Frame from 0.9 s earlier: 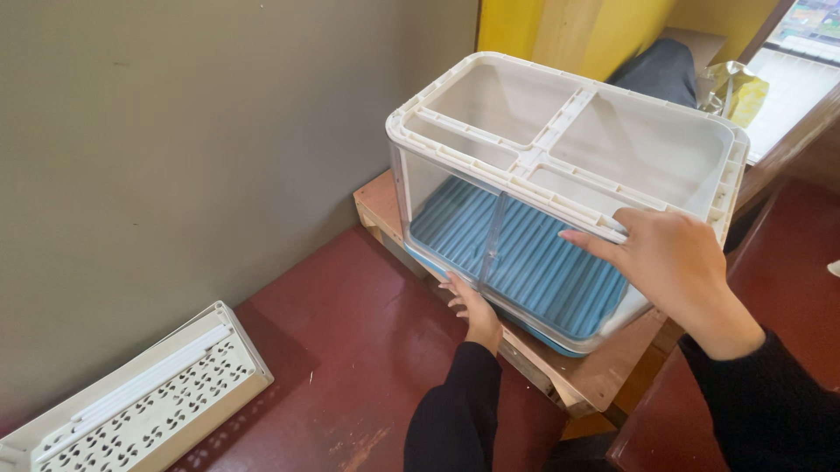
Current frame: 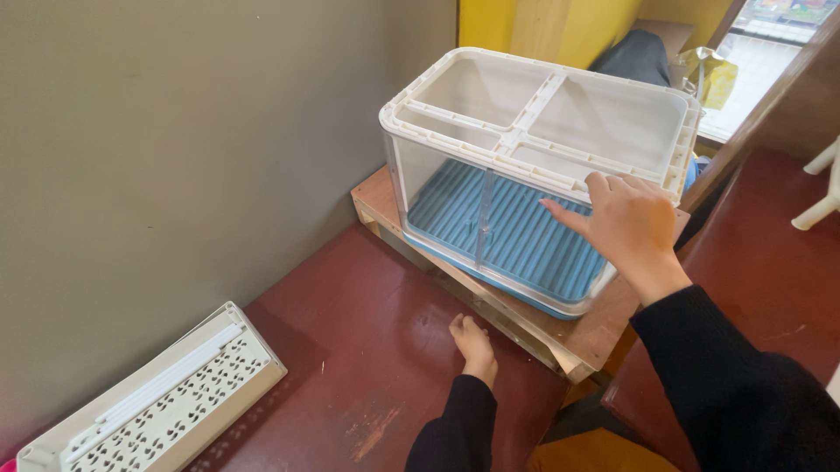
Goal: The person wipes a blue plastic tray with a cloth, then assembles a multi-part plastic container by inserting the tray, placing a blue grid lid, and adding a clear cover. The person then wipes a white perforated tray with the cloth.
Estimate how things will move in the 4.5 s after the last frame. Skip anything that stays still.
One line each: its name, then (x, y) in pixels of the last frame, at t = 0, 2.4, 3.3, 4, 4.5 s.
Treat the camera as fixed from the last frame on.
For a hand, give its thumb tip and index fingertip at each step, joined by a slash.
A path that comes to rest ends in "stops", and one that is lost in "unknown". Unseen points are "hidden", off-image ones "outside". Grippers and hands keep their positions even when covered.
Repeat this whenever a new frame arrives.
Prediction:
clear-sided white container with blue base: (532, 181) (535, 202) stops
left hand: (468, 319)/(465, 313) outside outside outside outside
right hand: (547, 207)/(598, 198) outside outside outside unknown

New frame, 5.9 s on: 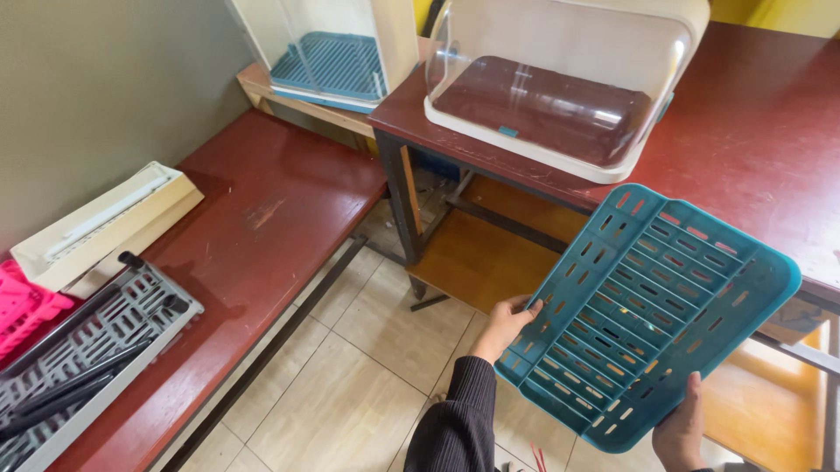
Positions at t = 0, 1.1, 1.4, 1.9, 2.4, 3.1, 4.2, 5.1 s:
blue slotted grid tray: (643, 315) (392, 191) (351, 151) (305, 95) (289, 80) outside outside outside
left hand: (540, 304)/(544, 304) (317, 228)/(330, 230) (282, 212)/(291, 209) (238, 168)/(249, 163) (173, 133)/(201, 137) outside outside outside
right hand: (697, 378)/(669, 361) (449, 171)/(441, 189) (397, 128)/(393, 143) (347, 83)/(341, 96) outside outside outside outside

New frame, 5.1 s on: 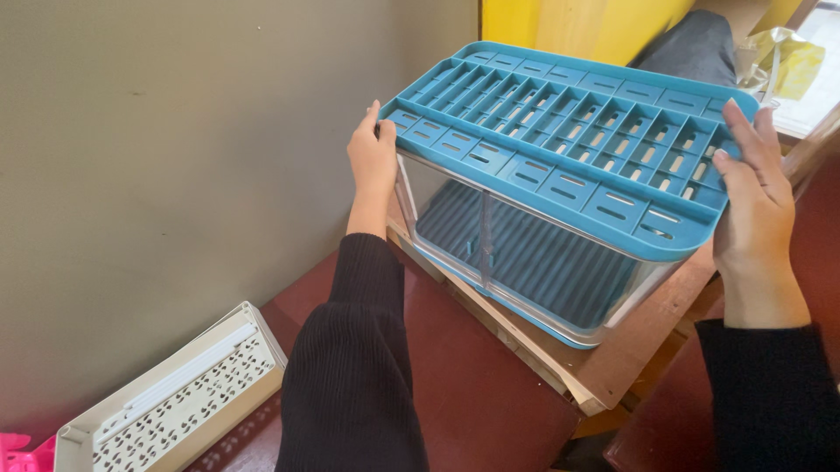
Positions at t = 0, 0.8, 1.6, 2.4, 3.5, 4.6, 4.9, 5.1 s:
blue slotted grid tray: (567, 138) (564, 124) (561, 126) (558, 119) stops
left hand: (385, 120)/(374, 102) (388, 116)/(374, 100) (390, 113)/(378, 100) (389, 110)/(381, 92) (390, 109)/(384, 92) (396, 106)/(386, 89) stops
right hand: (725, 160)/(734, 109) (717, 146)/(728, 97) (684, 174)/(693, 145) (609, 227)/(613, 198) (615, 224)/(628, 199) (650, 235)/(651, 213) (638, 240)/(647, 217) (631, 227)/(635, 212)

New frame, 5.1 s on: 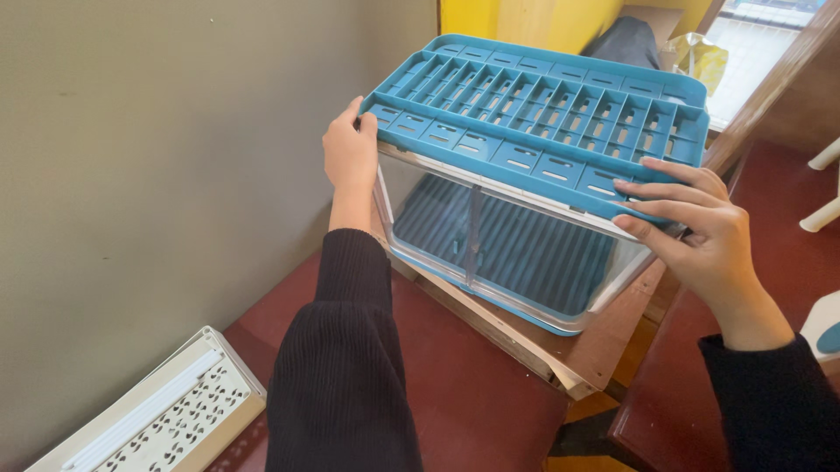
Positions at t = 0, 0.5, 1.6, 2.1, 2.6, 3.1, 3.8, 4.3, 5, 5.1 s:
blue slotted grid tray: (535, 115) (538, 118) (542, 122) (542, 123) (537, 122) (534, 119) (522, 114) stops
left hand: (367, 115)/(357, 98) (363, 112)/(357, 95) (362, 115)/(354, 99) (359, 115)/(352, 99) (359, 114)/(350, 101) (428, 132)/(429, 125) (431, 133)/(431, 108) (607, 266)/(626, 230) outside/(839, 360) outside/(823, 354)
right hand: (620, 224)/(622, 208) (613, 221)/(616, 215) (722, 139)/(693, 171) (710, 148)/(692, 182) (696, 147)/(686, 173) (659, 204)/(661, 173) (652, 222)/(693, 165) (699, 270)/(758, 213) outside outside

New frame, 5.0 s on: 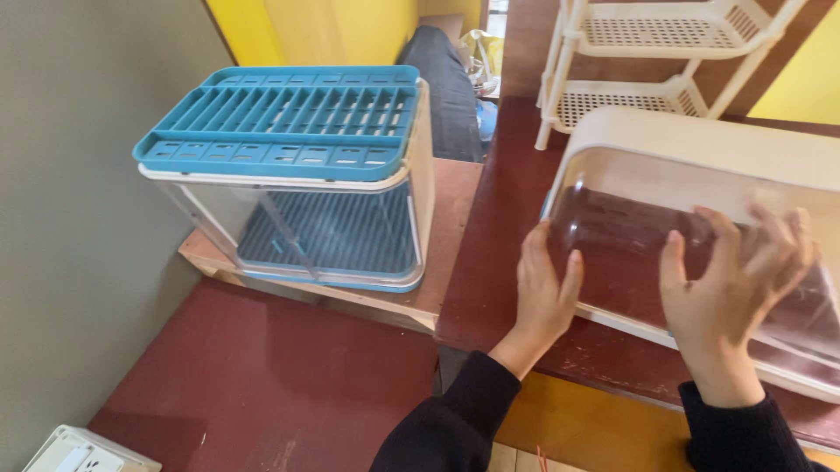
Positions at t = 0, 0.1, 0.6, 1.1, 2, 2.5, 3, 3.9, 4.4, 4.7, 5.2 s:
clear domed cover with white frame: (702, 243) (702, 243) (760, 256) (746, 252) (710, 178) (589, 95) (580, 84) (317, 59) (290, 65) (293, 61) (298, 81)
left hand: (572, 255)/(545, 220) (560, 250)/(539, 221) (544, 249)/(518, 227) (528, 242)/(524, 229) (483, 201)/(482, 178) (359, 123)/(370, 96) (364, 93)/(375, 84) (86, 78)/(142, 75) (58, 81)/(115, 75) (63, 65)/(121, 63) (77, 97)/(120, 89)
right hand: (684, 246)/(708, 236) (762, 262)/(793, 251) outside outside outside/(833, 208) (830, 155)/(748, 115) (818, 137)/(767, 95) (465, 47)/(458, 29) (412, 41)/(427, 22) (400, 36)/(418, 13) (406, 62)/(416, 49)

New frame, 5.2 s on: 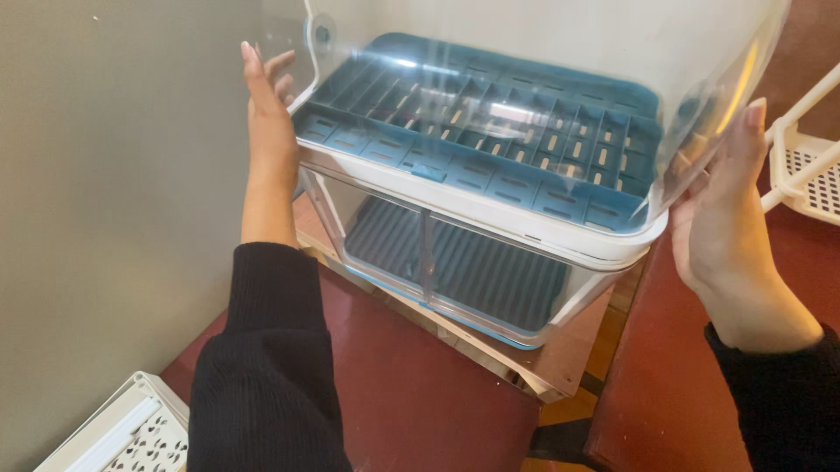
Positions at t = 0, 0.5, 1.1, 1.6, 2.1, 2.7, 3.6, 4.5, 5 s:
clear domed cover with white frame: (505, 92) (502, 97) (499, 94) (502, 95) (496, 87) (503, 85) (512, 100) (575, 233) (575, 233)
left hand: (242, 57)/(278, 52) (277, 115)/(279, 99) (267, 122)/(270, 98) (271, 117)/(260, 98) (269, 121)/(287, 110) (272, 109)/(281, 93) (292, 122)/(256, 93) (439, 442)/(407, 409) outside
right hand: (753, 124)/(697, 86) (594, 230)/(642, 157) (569, 272)/(653, 221) (569, 270)/(655, 224) (575, 267)/(652, 208) (574, 260)/(647, 206) (592, 249)/(656, 169) (487, 387)/(480, 365) outside/(460, 459)

